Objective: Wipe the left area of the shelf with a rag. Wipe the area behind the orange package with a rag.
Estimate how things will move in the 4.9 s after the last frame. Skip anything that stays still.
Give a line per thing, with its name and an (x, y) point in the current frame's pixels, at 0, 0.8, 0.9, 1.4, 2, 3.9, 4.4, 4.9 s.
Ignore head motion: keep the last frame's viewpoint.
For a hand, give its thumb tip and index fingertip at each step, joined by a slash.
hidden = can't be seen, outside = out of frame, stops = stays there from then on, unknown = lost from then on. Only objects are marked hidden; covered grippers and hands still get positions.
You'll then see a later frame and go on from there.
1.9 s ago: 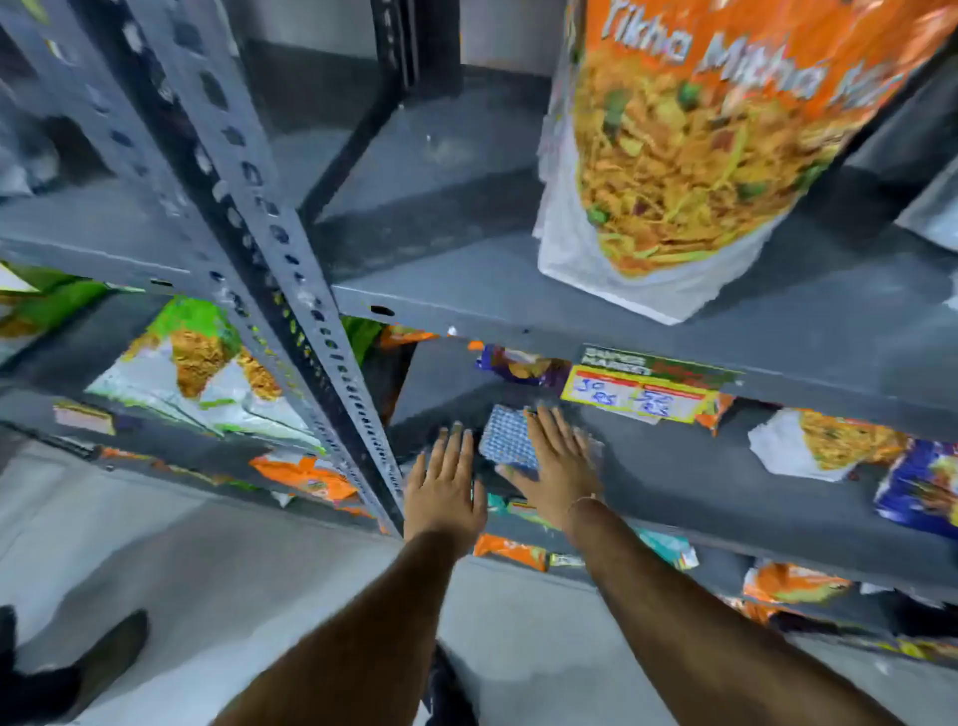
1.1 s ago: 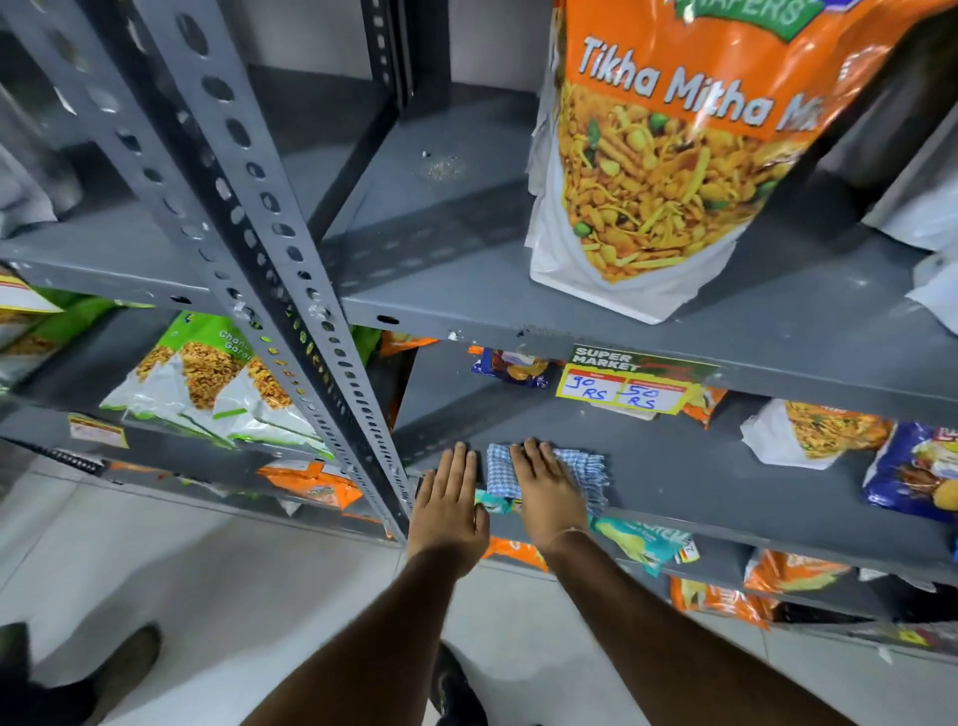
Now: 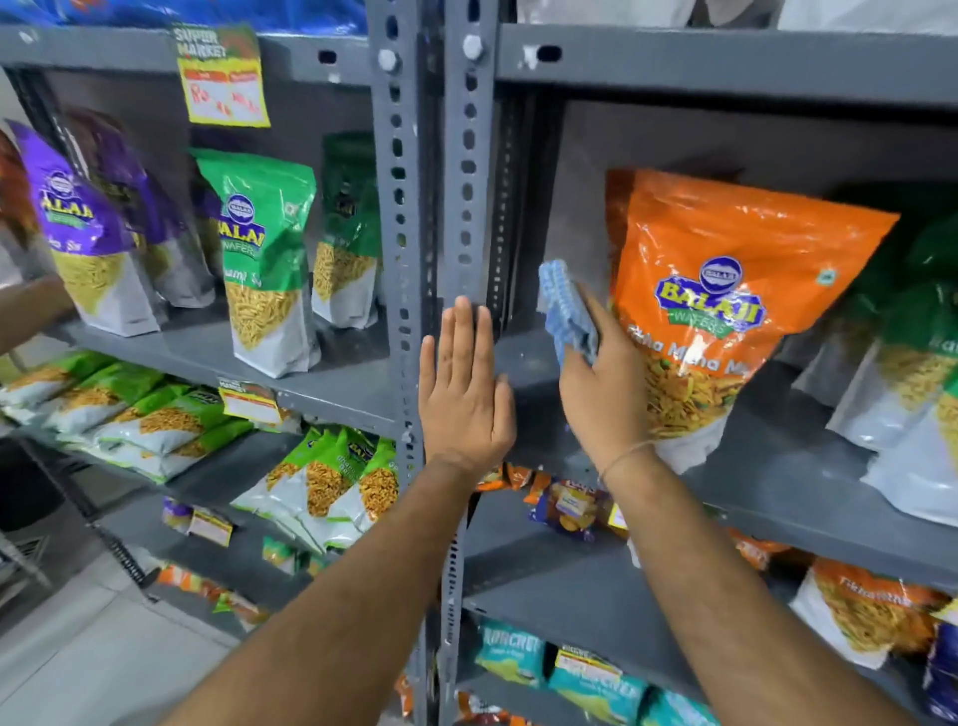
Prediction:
blue checkered rag: (566, 311) (562, 328) (562, 331) (569, 381) (560, 373) (855, 352) hidden hidden
left hand: (497, 378)/(475, 312) (497, 379)/(488, 319) (497, 380)/(488, 320) (500, 382)/(485, 319) (497, 383)/(490, 322) (597, 418)/(573, 360) (592, 427)/(576, 394) (597, 430)/(576, 400)
right hand: (568, 342)/(565, 284) (501, 334)/(513, 338) (502, 341)/(515, 341) (506, 365)/(503, 367) (498, 385)/(497, 381) (851, 352)/(843, 337) unknown

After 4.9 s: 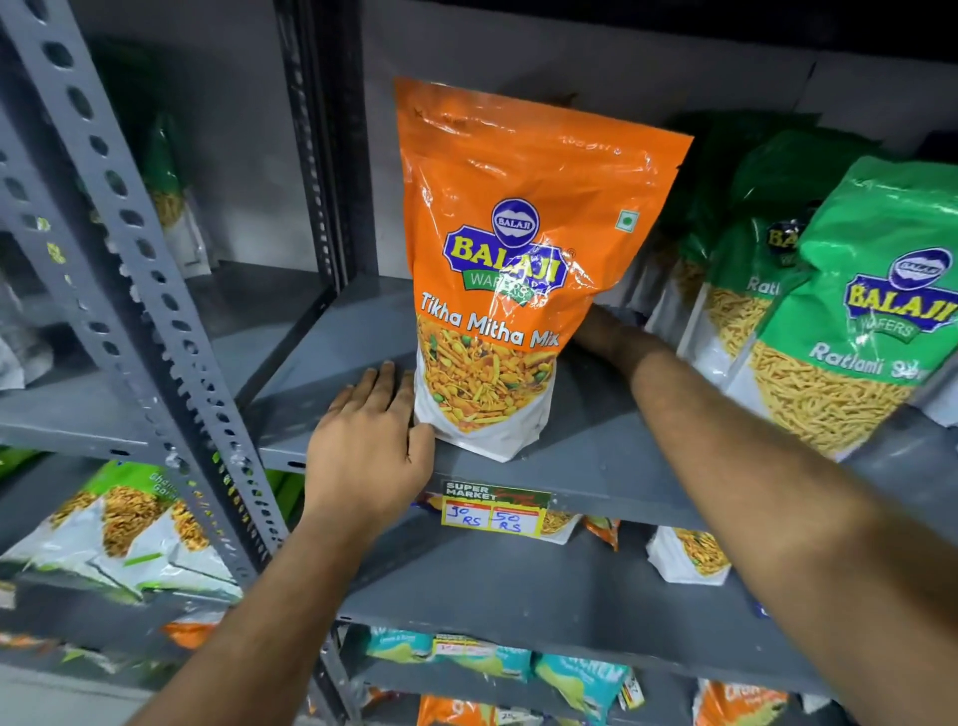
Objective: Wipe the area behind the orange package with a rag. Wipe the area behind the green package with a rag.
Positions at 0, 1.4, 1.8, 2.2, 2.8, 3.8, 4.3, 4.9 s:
blue checkered rag: hidden (633, 479) (643, 439) (610, 510) outside (819, 374) (889, 394) outside
left hand: (416, 419)/(402, 382) (417, 414)/(399, 379) (417, 416)/(400, 381) (398, 416)/(377, 355) (725, 469)/(694, 395) (710, 467)/(662, 421) stops
right hand: (538, 306)/(538, 309) (661, 507)/(627, 451) (606, 464)/(582, 422) (638, 559)/(618, 474) outside (821, 376)/(796, 369) (899, 419)/(899, 425) (919, 519)/(875, 459)

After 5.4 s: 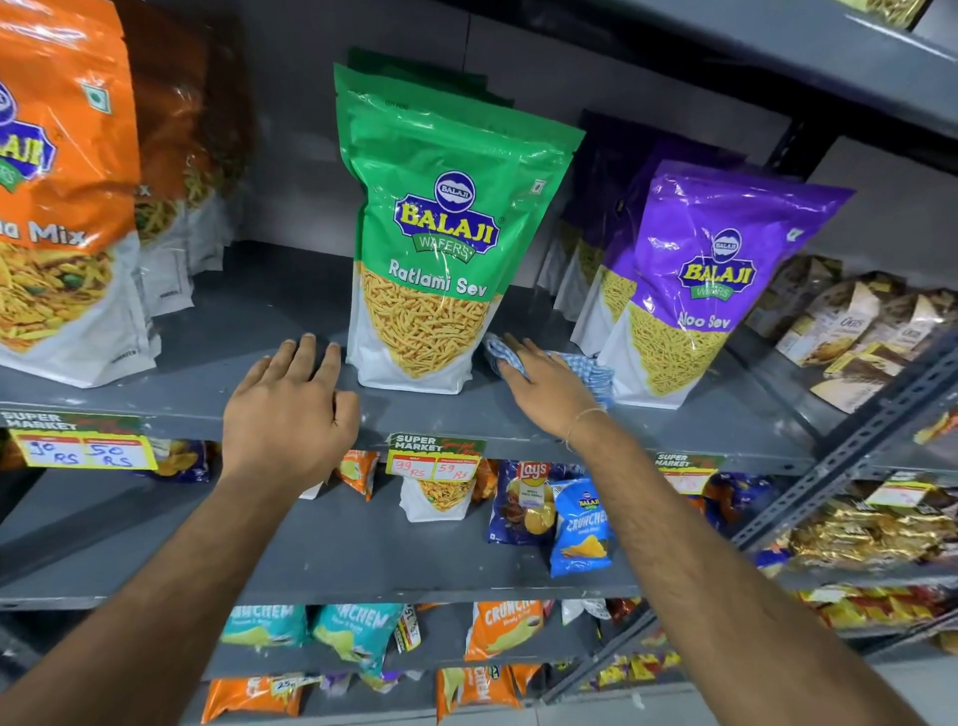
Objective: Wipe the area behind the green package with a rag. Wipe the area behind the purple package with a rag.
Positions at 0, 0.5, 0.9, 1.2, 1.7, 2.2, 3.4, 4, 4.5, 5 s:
blue checkered rag: (561, 370) (531, 421) (586, 479) (653, 485) (810, 351) (715, 335) (725, 336) (764, 411) (790, 429) (750, 413)
left hand: (340, 387)/(326, 348) (339, 389)/(324, 353) (337, 390)/(323, 351) (398, 384)/(382, 315) (611, 423)/(582, 367) (608, 419)/(576, 376) (610, 418)/(582, 382) stops
right hand: (503, 366)/(505, 340) (549, 420)/(526, 403) (626, 412)/(574, 417) (671, 439)/(636, 432) (803, 337)/(792, 324) (663, 322)/(653, 322) (693, 320)/(681, 334) (772, 411)/(747, 418) (740, 436)/(722, 405) (738, 406)/(726, 403)

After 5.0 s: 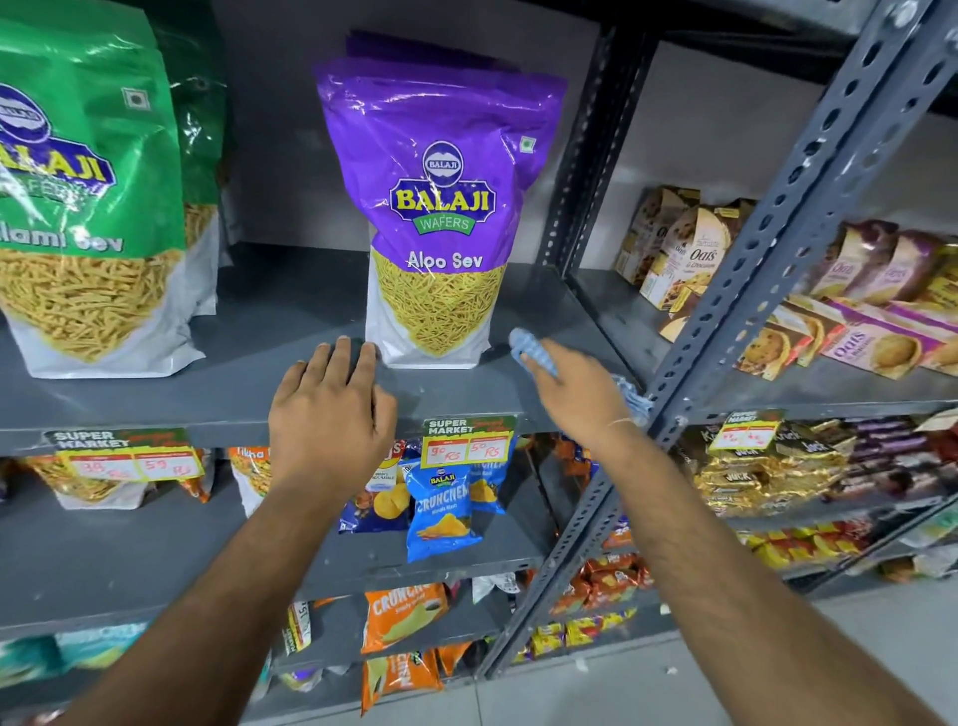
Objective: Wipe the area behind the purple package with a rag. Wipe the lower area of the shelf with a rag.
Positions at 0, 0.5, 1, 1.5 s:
blue checkered rag: (551, 364) (521, 408) (255, 555) (16, 571)
left hand: (374, 386)/(361, 354) (368, 389)/(360, 356) (145, 588)/(150, 510) outside
right hand: (533, 358)/(530, 356) (519, 371)/(500, 383) (245, 497)/(239, 513) (6, 545)/(18, 543)

